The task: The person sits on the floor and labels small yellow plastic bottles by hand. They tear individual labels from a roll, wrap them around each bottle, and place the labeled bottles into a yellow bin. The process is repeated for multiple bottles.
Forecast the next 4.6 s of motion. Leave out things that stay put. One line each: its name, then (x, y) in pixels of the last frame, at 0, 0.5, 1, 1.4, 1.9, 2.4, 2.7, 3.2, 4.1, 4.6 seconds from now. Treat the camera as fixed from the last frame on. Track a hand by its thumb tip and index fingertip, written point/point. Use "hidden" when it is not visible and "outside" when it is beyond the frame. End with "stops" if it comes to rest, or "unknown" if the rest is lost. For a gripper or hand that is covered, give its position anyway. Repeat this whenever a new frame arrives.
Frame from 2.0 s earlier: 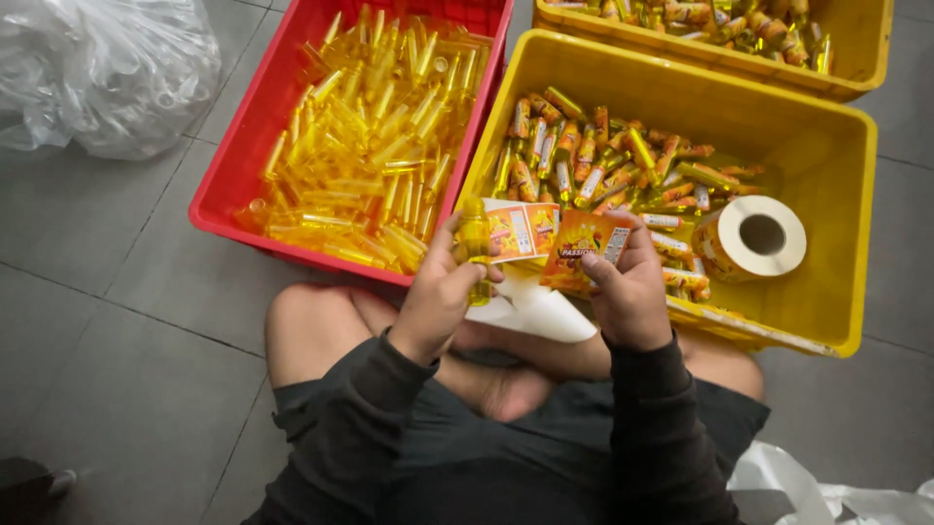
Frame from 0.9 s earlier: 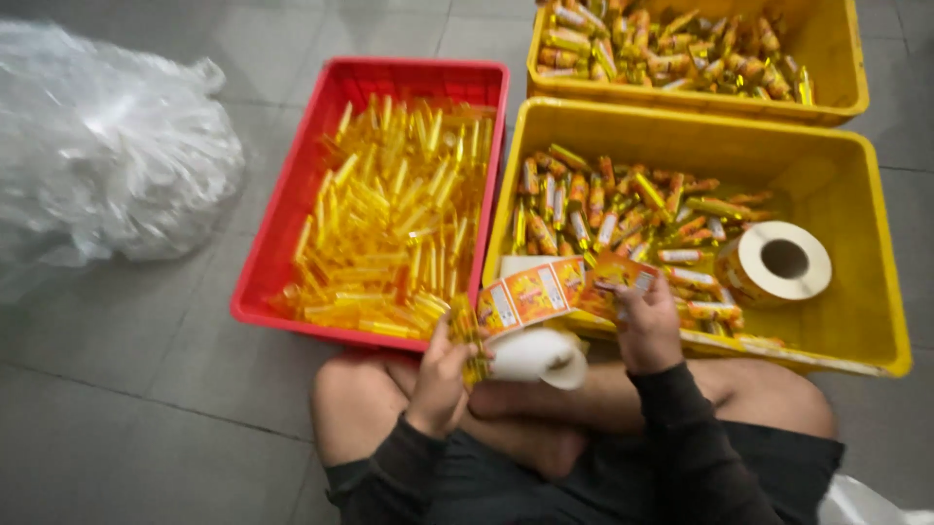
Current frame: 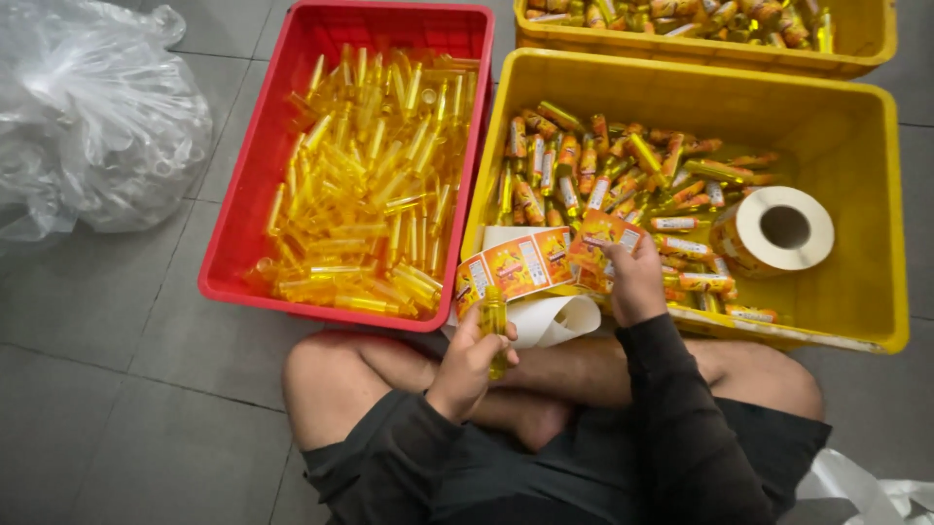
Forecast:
small yellow plastic bottle: (493, 331) (490, 334) (491, 318) (476, 286) (499, 243) (530, 234) (546, 223) (575, 207) (591, 200) (587, 204)
orange Passion label: (606, 242) (604, 255) (616, 248) (621, 243) (633, 207) (635, 229) (650, 220) (658, 217) (645, 223) (626, 231)
left hand: (503, 342)/(503, 299) (500, 348)/(502, 307) (502, 330)/(506, 297) (492, 306)/(478, 253) (503, 260)/(493, 211) (533, 253)/(526, 204) (544, 223)/(557, 199) (579, 231)/(586, 183) (582, 214)/(583, 171) (589, 226)/(587, 180)
right hand: (610, 247)/(619, 228) (606, 254)/(613, 243) (623, 251)/(631, 238) (628, 246)/(635, 232) (631, 220)/(652, 185) (629, 242)/(651, 206) (641, 234)/(663, 199) (656, 227)/(680, 190) (638, 233)/(661, 195) (616, 236)/(645, 195)

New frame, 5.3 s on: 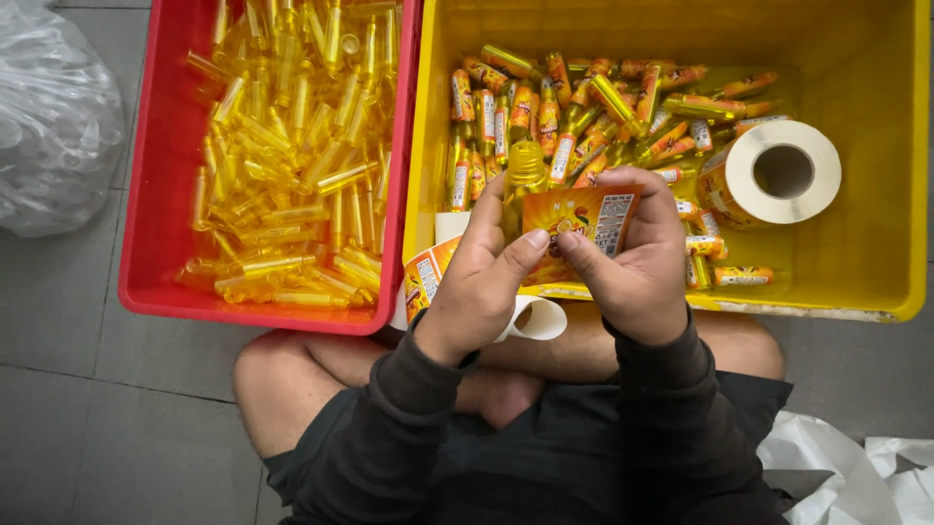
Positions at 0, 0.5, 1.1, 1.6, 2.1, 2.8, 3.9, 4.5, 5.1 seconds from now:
small yellow plastic bottle: (525, 207) (527, 207) (525, 212) (536, 220) (519, 219) (503, 220) (523, 220) (515, 222) (521, 210)
orange Passion label: (579, 232) (578, 230) (575, 229) (586, 233) (570, 234) (550, 234) (568, 228) stops
left hand: (534, 239)/(529, 164) (536, 241)/(531, 165) (536, 241)/(532, 166) (593, 306)/(521, 161) (523, 219)/(534, 176) (504, 206)/(528, 179) (557, 287)/(522, 170) (500, 197)/(517, 162) (531, 250)/(520, 180)
right hand: (561, 240)/(603, 182) (561, 241)/(602, 183) (561, 240)/(600, 180) (619, 205)/(603, 210) (599, 211)/(589, 226) (585, 223)/(581, 223) (613, 199)/(608, 208) stops

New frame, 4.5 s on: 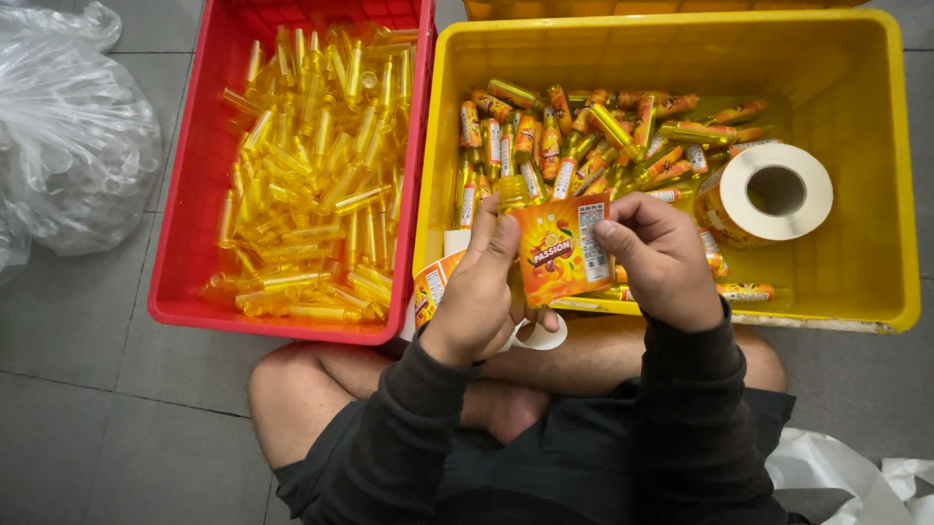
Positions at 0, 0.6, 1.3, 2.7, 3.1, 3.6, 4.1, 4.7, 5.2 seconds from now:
small yellow plastic bottle: (515, 244) (521, 234) (512, 239) (520, 241) (522, 238) (517, 241) (528, 243) (522, 243) (485, 232)
orange Passion label: (562, 249) (561, 245) (545, 254) (548, 253) (548, 252) (541, 256) (548, 248) (536, 250) (492, 241)
left hand: (500, 221)/(516, 191) (530, 270)/(520, 207) (515, 233)/(533, 221) (530, 236)/(541, 215) (550, 276)/(523, 208) (525, 230)/(531, 206) (557, 286)/(527, 219) (540, 278)/(530, 216) (499, 264)/(504, 223)
right hand: (601, 224)/(598, 233) (603, 225)/(601, 237) (578, 244)/(581, 250) (581, 239)/(583, 246) (583, 237)/(585, 244) (570, 248)/(574, 256) (576, 237)/(577, 243) (561, 238)/(560, 244) (517, 248)/(514, 240)

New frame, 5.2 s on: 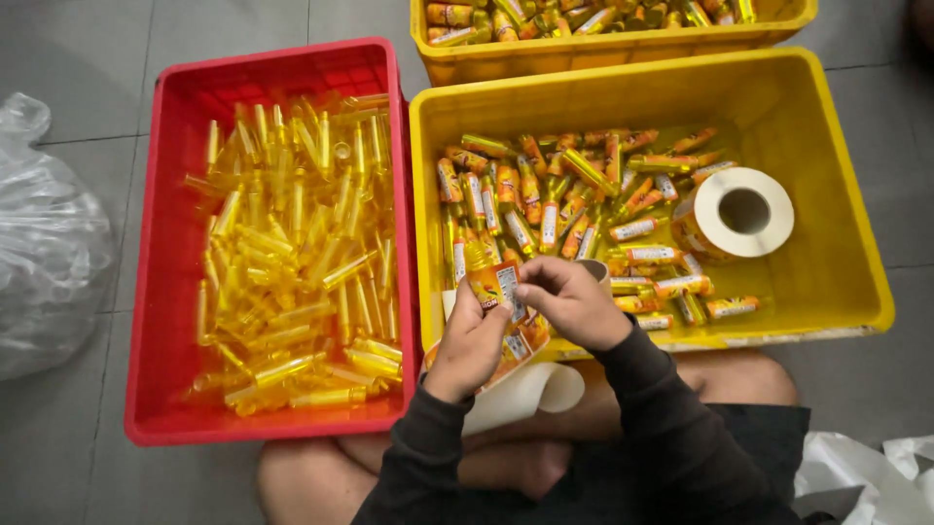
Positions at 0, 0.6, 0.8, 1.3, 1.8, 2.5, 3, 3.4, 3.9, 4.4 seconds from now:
small yellow plastic bottle: (486, 281) (484, 275) (484, 272) (491, 275) (503, 256) (500, 256) (489, 268) (484, 299) (488, 275) (504, 244)
orange Passion label: (495, 289) (491, 279) (490, 274) (495, 277) (506, 258) (506, 259) (491, 271) (492, 309) (493, 285) (505, 253)
label backing strip on cardboard core: (518, 350) (518, 350) (518, 350) (518, 350) (518, 350) (518, 350) (518, 350) (528, 315) (530, 307) (537, 299)
left hand: (505, 310)/(503, 270) (510, 304)/(485, 256) (516, 302)/(491, 257) (544, 325)/(508, 268) (555, 295)/(518, 252) (550, 268)/(529, 240) (524, 267)/(517, 250) (485, 294)/(501, 288) (521, 273)/(514, 275) (552, 244)/(544, 240)
right hand: (520, 292)/(515, 285) (518, 302)/(517, 257) (524, 296)/(529, 259) (534, 300)/(547, 274) (546, 276)/(560, 262) (542, 259)/(551, 245) (551, 274)/(556, 256) (603, 241)/(609, 231) (589, 235)/(595, 227) (575, 235)/(580, 231)

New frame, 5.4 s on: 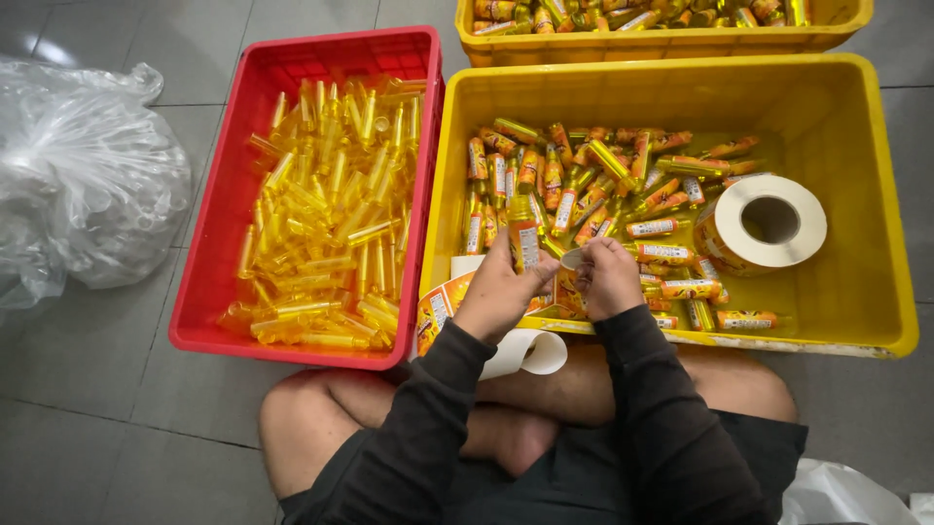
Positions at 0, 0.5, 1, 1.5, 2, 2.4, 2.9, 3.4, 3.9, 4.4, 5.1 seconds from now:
small yellow plastic bottle: (524, 236) (532, 226) (554, 216) (586, 187) stops
orange Passion label: (525, 245) (533, 233) (556, 222) (590, 187) stops
label backing strip on cardboard core: (518, 302) (519, 304) (520, 305) (515, 298) (505, 302) (500, 310) (488, 315) (517, 298) (507, 309) (487, 303) (485, 306)
orange Passion label: hidden hidden hidden hidden hidden (451, 383) (462, 362) (512, 326) (500, 312) (479, 309) (471, 324)
left hand: (555, 262)/(539, 240) (564, 236)/(552, 237) (578, 252)/(520, 191) (501, 294)/(476, 248) (482, 328)/(452, 274) (466, 343)/(446, 294) (451, 309)/(442, 285) (490, 358)/(484, 316) (480, 344)/(483, 324) (476, 348)/(480, 331) (473, 366)/(485, 357)
right hand: (584, 248)/(590, 243) (582, 250)/(588, 245) (582, 250)/(587, 246) (582, 250)/(585, 246) (581, 250)/(585, 246) (584, 251)/(588, 247) (566, 262)/(566, 249) (549, 268)/(577, 230) (507, 310)/(542, 245) (478, 333)/(477, 314) (478, 350)/(475, 333)

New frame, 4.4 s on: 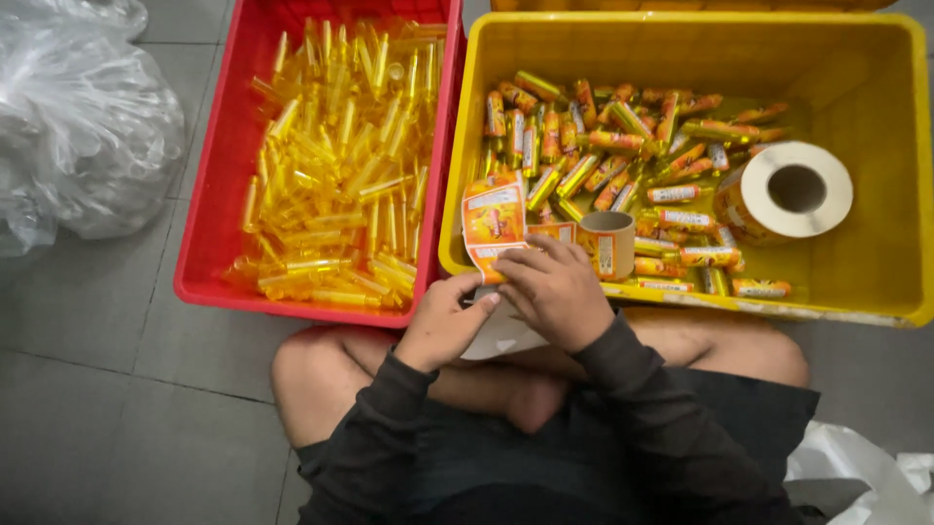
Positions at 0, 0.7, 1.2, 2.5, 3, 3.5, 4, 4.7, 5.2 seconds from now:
label backing strip on cardboard core: (506, 257) (513, 261) (517, 279) stops
orange Passion label: (499, 262) (492, 278) (599, 248) (507, 238) (539, 236) (561, 222) (591, 215) (622, 194) (616, 198)
small yellow plastic bottle: hidden hidden hidden hidden (401, 273) (389, 272) (342, 253) (416, 153) (487, 186)
left hand: (496, 302)/(499, 285) (493, 321)/(506, 312) (441, 338)/(440, 284) (422, 267)/(414, 243) (410, 282)/(399, 263) (402, 284)/(390, 274) (331, 235)/(324, 240) (420, 193)/(424, 112) (554, 233)/(523, 166)
right hand: (499, 287)/(498, 267) (498, 304)/(495, 287) (636, 244)/(624, 241) (524, 241)/(531, 232) (558, 252)/(566, 231) (580, 239)/(587, 224) (587, 236)/(604, 235) (634, 219)/(660, 173) (610, 226)/(645, 199)

